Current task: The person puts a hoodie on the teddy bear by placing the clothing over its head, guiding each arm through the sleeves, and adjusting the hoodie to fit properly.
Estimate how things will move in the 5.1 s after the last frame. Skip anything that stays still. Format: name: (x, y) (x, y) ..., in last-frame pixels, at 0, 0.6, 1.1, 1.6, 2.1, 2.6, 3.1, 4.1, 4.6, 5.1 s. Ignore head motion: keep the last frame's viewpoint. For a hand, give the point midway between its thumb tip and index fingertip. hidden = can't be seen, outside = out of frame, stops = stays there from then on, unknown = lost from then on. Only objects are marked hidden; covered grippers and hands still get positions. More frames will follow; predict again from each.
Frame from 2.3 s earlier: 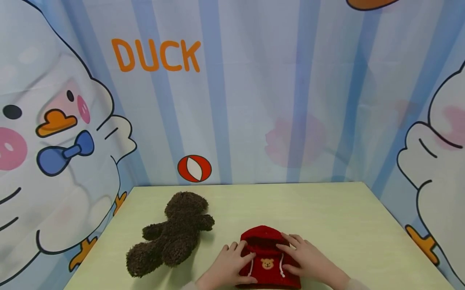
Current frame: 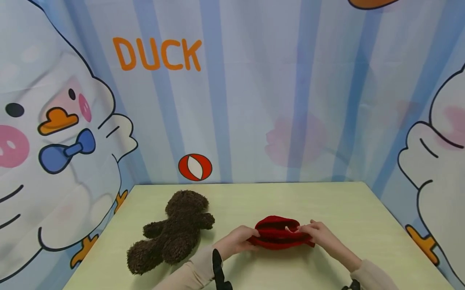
brown teddy bear: (175, 230) (175, 230) (175, 230) (175, 230) (175, 230) (175, 230) (175, 230) (175, 234) (220, 231) (264, 237)
small red hoodie: (280, 233) (282, 231) (277, 204) (243, 181) (202, 183) (179, 191) (179, 200) (184, 200) (221, 198) (262, 203)
right hand: (292, 224) (298, 223) (292, 199) (261, 176) (223, 174) (200, 184) (202, 191) (208, 206) (244, 204) (282, 212)

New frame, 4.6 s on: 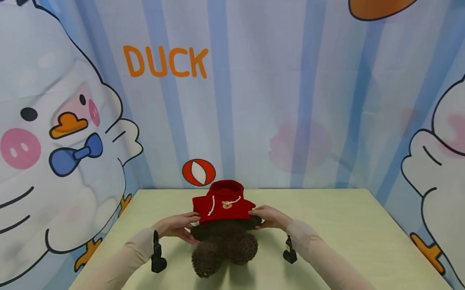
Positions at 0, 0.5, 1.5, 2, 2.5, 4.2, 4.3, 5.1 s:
brown teddy bear: (225, 235) (267, 242) stops
small red hoodie: (224, 203) (266, 208) (267, 208) (265, 204) (265, 199) (261, 193) (261, 194) (266, 198)
left hand: (201, 212) (240, 218) (258, 210) (258, 217) (245, 195) (242, 201) (244, 203) (253, 209)
right hand: (247, 209) (285, 218) (273, 204) (271, 213) (278, 196) (274, 196) (274, 199) (277, 208)

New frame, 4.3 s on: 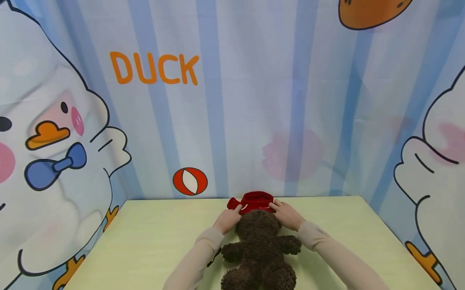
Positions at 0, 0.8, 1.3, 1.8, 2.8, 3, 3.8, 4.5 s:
brown teddy bear: (259, 250) (259, 250) (262, 255) (267, 258) (262, 256) (264, 256) (266, 263) (266, 261)
small red hoodie: (254, 202) (260, 207) (262, 209) (266, 211) (262, 208) (264, 208) (262, 217) (263, 217)
left hand: (237, 212) (246, 219) (251, 222) (254, 226) (252, 223) (254, 222) (254, 230) (251, 229)
right hand: (268, 207) (271, 217) (272, 222) (272, 224) (268, 223) (269, 224) (275, 230) (271, 232)

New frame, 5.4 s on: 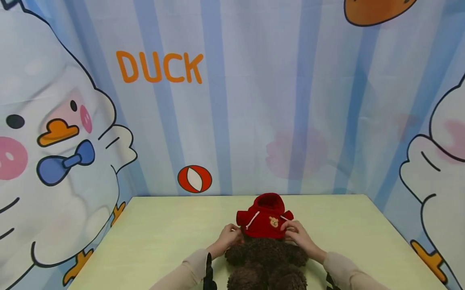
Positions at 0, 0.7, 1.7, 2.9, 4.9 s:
left hand: (241, 226) (244, 215) (246, 215) (259, 221) (257, 226)
right hand: (278, 224) (274, 212) unknown

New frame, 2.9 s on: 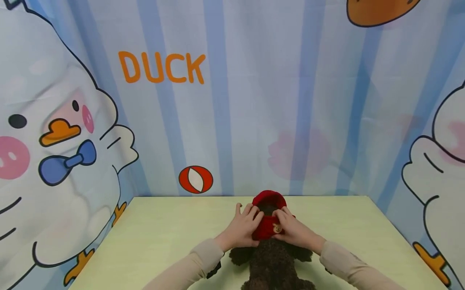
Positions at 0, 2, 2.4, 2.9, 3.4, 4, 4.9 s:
brown teddy bear: (272, 258) (270, 257) (273, 254) (264, 243) (269, 230) (265, 229) (264, 234)
small red hoodie: (267, 219) (267, 223) (269, 208) (263, 191) (260, 182) (261, 177) (267, 190)
left hand: (260, 222) (258, 227) (262, 212) (263, 200) (254, 194) (261, 185) (261, 196)

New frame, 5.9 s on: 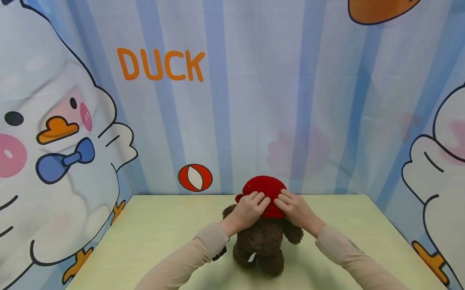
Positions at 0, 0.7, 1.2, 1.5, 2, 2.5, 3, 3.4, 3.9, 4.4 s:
brown teddy bear: (262, 236) (262, 237) (261, 235) (262, 232) (262, 231) (262, 234) (261, 236) (268, 233) (265, 251) (268, 253)
small red hoodie: (264, 195) (268, 197) (267, 196) (269, 192) (270, 192) (272, 191) (272, 197) (270, 198) (267, 213) (268, 219)
left hand: (263, 196) (260, 192) (257, 186) (259, 188) (259, 186) (259, 188) (263, 190) (258, 188) (253, 204) (255, 225)
right hand: (273, 198) (277, 190) (277, 191) (277, 191) (277, 191) (280, 184) (274, 186) (272, 190) (272, 206) (278, 217)

